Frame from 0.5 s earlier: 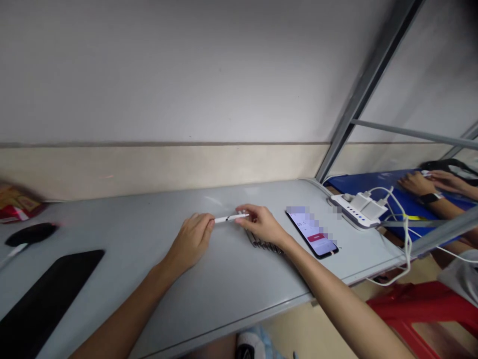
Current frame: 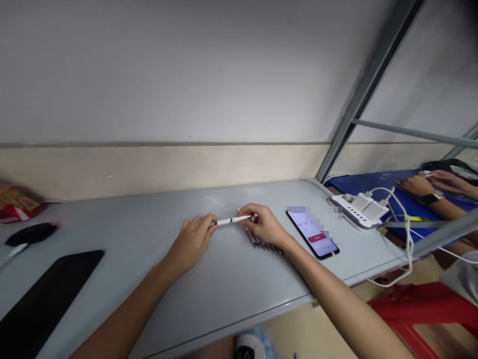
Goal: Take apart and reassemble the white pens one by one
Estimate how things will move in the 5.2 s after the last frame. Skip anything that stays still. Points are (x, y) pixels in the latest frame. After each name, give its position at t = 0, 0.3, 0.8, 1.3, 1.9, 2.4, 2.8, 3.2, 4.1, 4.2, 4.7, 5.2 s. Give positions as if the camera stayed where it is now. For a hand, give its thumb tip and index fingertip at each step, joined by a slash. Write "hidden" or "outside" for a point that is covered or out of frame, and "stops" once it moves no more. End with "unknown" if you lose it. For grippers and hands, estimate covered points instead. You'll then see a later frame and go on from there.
white pen: (230, 220) (231, 223) (234, 217) (243, 207) (229, 223) (230, 222) (229, 221) (230, 221) (227, 224) (226, 224) (268, 206) (272, 208)
left hand: (217, 226)/(217, 228) (216, 226)/(214, 234) (214, 225)/(225, 218) (209, 222)/(216, 218) (217, 228)/(219, 229) (217, 227)/(221, 230) (217, 226)/(220, 229) (217, 227)/(220, 230) (211, 227)/(212, 236) (207, 227)/(211, 235) (216, 225)/(220, 224) (216, 226)/(217, 228)
right hand: (243, 221)/(238, 219) (245, 224)/(238, 221) (248, 217)/(240, 215) (254, 211)/(246, 207) (241, 217)/(236, 217) (240, 224)/(238, 220) (242, 221)/(243, 225) (242, 220)/(243, 225) (240, 224)/(236, 224) (238, 225)/(236, 225) (269, 188)/(263, 191) (272, 186)/(269, 182)

